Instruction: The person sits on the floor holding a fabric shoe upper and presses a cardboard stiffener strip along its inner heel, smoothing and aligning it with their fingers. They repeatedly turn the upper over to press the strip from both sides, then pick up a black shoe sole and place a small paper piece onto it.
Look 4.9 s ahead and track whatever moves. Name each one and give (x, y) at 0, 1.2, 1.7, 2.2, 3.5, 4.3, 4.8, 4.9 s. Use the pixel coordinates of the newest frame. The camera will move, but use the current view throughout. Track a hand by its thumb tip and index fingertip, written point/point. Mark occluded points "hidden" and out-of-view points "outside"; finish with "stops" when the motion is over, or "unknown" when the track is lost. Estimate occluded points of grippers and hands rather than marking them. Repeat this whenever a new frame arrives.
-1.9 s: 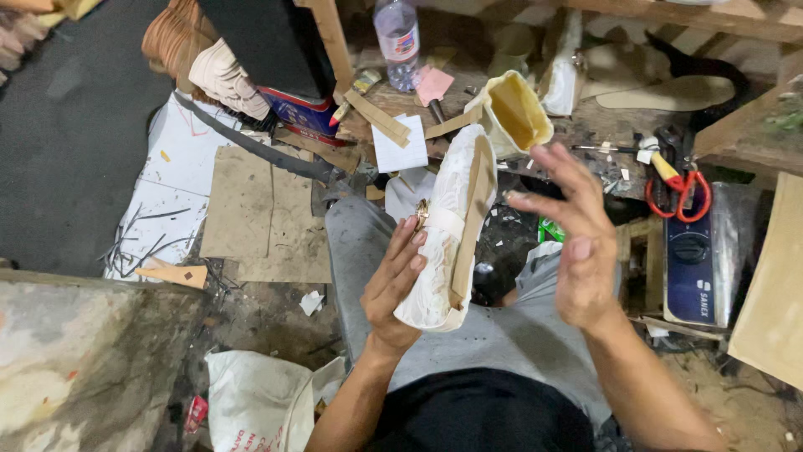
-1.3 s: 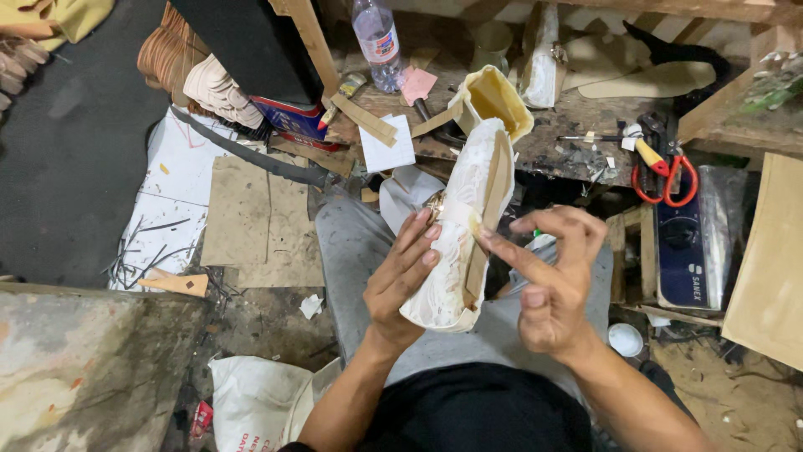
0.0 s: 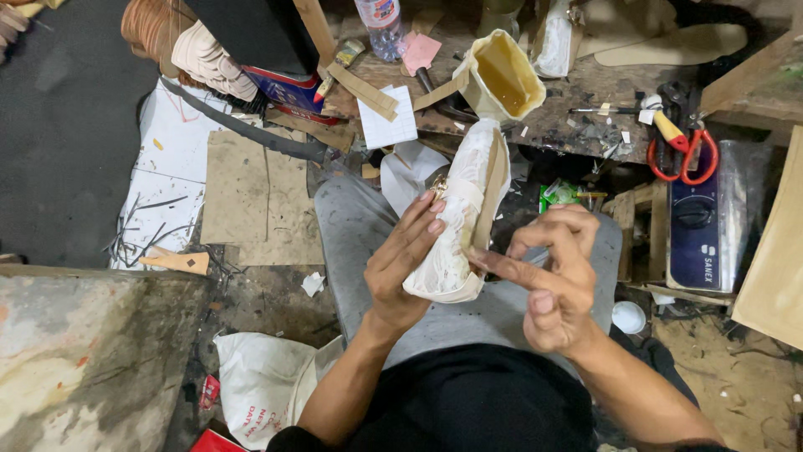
white fabric shoe upper with tan insole: (462, 216) (445, 206) (450, 203) (449, 203) (449, 214) (448, 236) (461, 251) (463, 258)
left hand: (460, 259)/(444, 219) (433, 236)/(430, 188) (441, 233)/(439, 188) (438, 232)/(441, 188) (446, 247)/(438, 191) (447, 266)/(440, 204) (441, 258)/(429, 213) (436, 250)/(426, 210)
right hand: (528, 282)/(479, 243) (506, 234)/(467, 207) (512, 238)/(478, 203) (523, 233)/(477, 203) (523, 247)/(466, 213) (522, 247)/(461, 214) (498, 253)/(453, 213) (489, 247)/(450, 206)

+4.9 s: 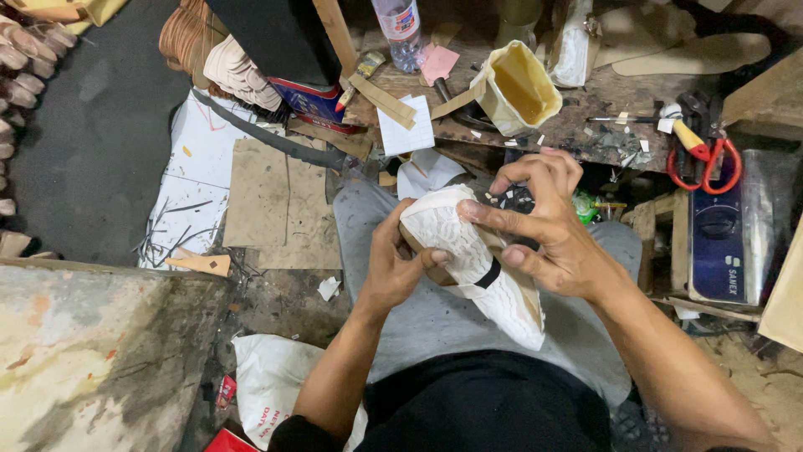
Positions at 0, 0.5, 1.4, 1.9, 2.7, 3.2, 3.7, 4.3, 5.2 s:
white fabric shoe upper with tan insole: (476, 262) (470, 279) (446, 279) (435, 266) (446, 260) (444, 263) (441, 268) stops
left hand: (449, 254)/(440, 215) (427, 212)/(436, 186) (403, 232)/(438, 224) (398, 232)/(416, 198) (414, 233)/(410, 189) (414, 231)/(411, 192) (409, 226)/(421, 189) (408, 227)/(425, 190) (410, 221)/(425, 192)
right hand: (501, 250)/(463, 211) (483, 229)/(462, 188) (522, 89)/(529, 89) (545, 112)/(534, 133) (479, 233)/(469, 180) (474, 224)/(463, 169) (469, 238)/(460, 179) (467, 245)/(452, 195) (467, 273)/(451, 238)

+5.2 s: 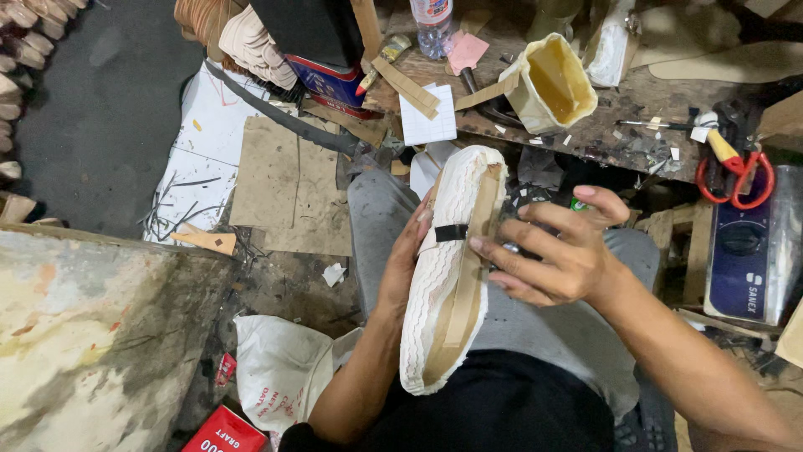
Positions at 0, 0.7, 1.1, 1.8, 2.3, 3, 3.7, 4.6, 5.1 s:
white fabric shoe upper with tan insole: (452, 267) (448, 266) (435, 246) (435, 247) (461, 243) (456, 240) (457, 233) (445, 226) (437, 240)
left hand: (427, 215)/(443, 186) (423, 216)/(439, 181) (399, 222)/(447, 214) (406, 218)/(437, 199) (428, 226)/(441, 188) (424, 222)/(443, 189) (424, 216)/(439, 183) (413, 212)/(428, 186) (400, 236)/(414, 198)
right hand: (484, 273)/(470, 237) (479, 282)/(458, 250) (584, 96)/(575, 80) (578, 87)/(574, 123) (498, 246)/(489, 180) (503, 247)/(483, 193) (484, 274)/(464, 230) (564, 155)/(541, 137) (553, 62)/(567, 108)

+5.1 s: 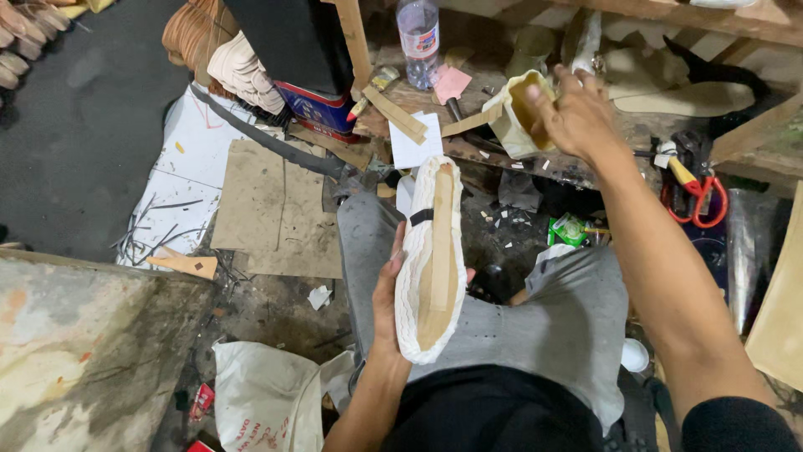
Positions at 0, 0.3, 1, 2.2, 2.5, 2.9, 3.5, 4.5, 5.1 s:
white fabric shoe upper with tan insole: (430, 260) (447, 246) (466, 238) (433, 244) (431, 258) (450, 243) (458, 234) (463, 241) (463, 244)
left hand: (395, 256)/(406, 219) (413, 247)/(417, 203) (433, 247)/(429, 196) (395, 249)/(406, 210) (390, 260)/(406, 222) (412, 249)/(424, 207) (425, 242)/(432, 200) (433, 241)/(442, 202) (434, 238)/(447, 204)
right hand: (531, 94)/(544, 136) (571, 166)/(539, 173) (521, 261)/(480, 223) (549, 106)/(540, 115) (524, 98)/(547, 90) (572, 179)/(538, 186) (519, 298)/(471, 244) (493, 324)/(459, 274) (485, 336)/(457, 293)

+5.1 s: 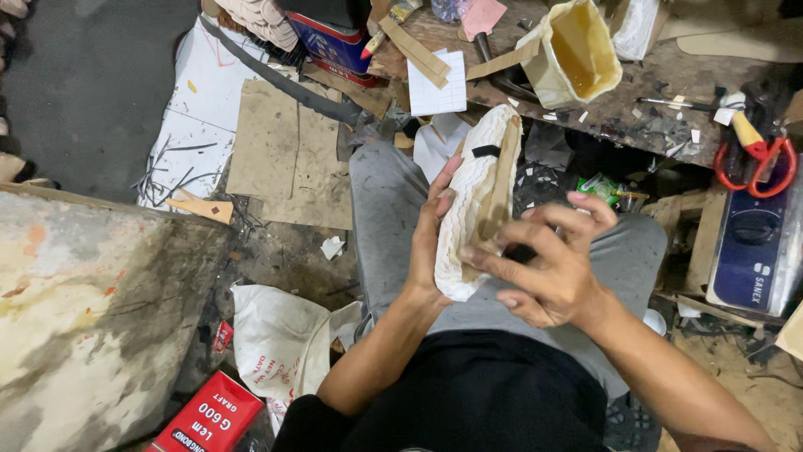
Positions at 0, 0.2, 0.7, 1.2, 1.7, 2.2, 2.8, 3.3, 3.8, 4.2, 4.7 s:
white fabric shoe upper with tan insole: (477, 202) (477, 201) (479, 207) (483, 214) (475, 204) (475, 204) (474, 202) (501, 207) (450, 184) (432, 210) (465, 201)
left hand: (446, 194)/(463, 157) (446, 194)/(463, 157) (447, 193)/(467, 162) (454, 195)/(474, 166) (448, 196)/(457, 158) (448, 206)/(456, 160) (444, 218)/(457, 160) (390, 231)/(465, 168) (460, 237)/(394, 145) (468, 251)/(388, 186) (497, 236)/(439, 183)
right hand: (490, 301)/(465, 254) (487, 309)/(462, 263) (479, 310)/(459, 269) (483, 307)/(462, 277) (488, 291)/(466, 264) (486, 278)/(463, 251) (507, 227)/(487, 201) (652, 133)/(611, 89) (626, 149)/(582, 111) (602, 90)/(573, 65) (618, 137)/(578, 126)

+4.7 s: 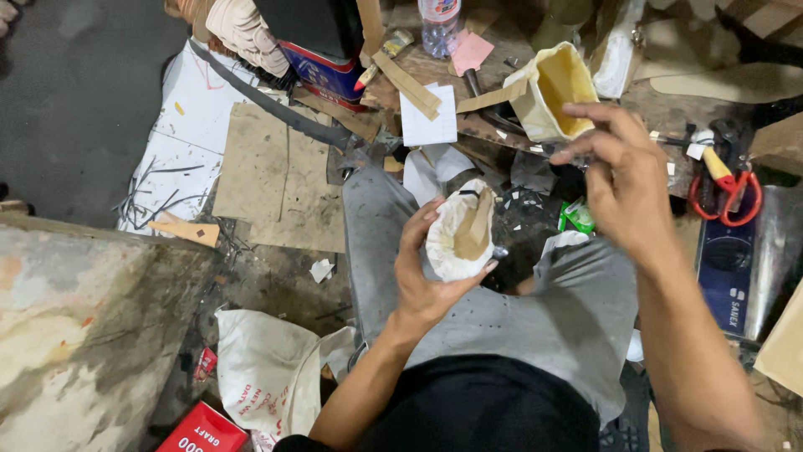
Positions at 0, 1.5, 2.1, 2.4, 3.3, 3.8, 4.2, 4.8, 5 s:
white fabric shoe upper with tan insole: (460, 232) (486, 247) (491, 261) (492, 263) (495, 276) (474, 279) (435, 286) (477, 274) (481, 276)
left hand: (491, 265)/(435, 215) (502, 294)/(470, 217) (508, 307)/(479, 215) (505, 314)/(480, 214) (499, 317)/(487, 234) (446, 271)/(449, 211) (368, 252)/(400, 232) (459, 276)/(457, 210) (469, 278)/(460, 210)
right hand: (603, 171)/(566, 161) (538, 287)/(492, 244) (533, 294)/(487, 248) (522, 307)/(487, 256) (516, 292)/(492, 240) (589, 214)/(544, 189) (533, 90)/(548, 90) (596, 258)/(525, 214) (599, 273)/(503, 213)

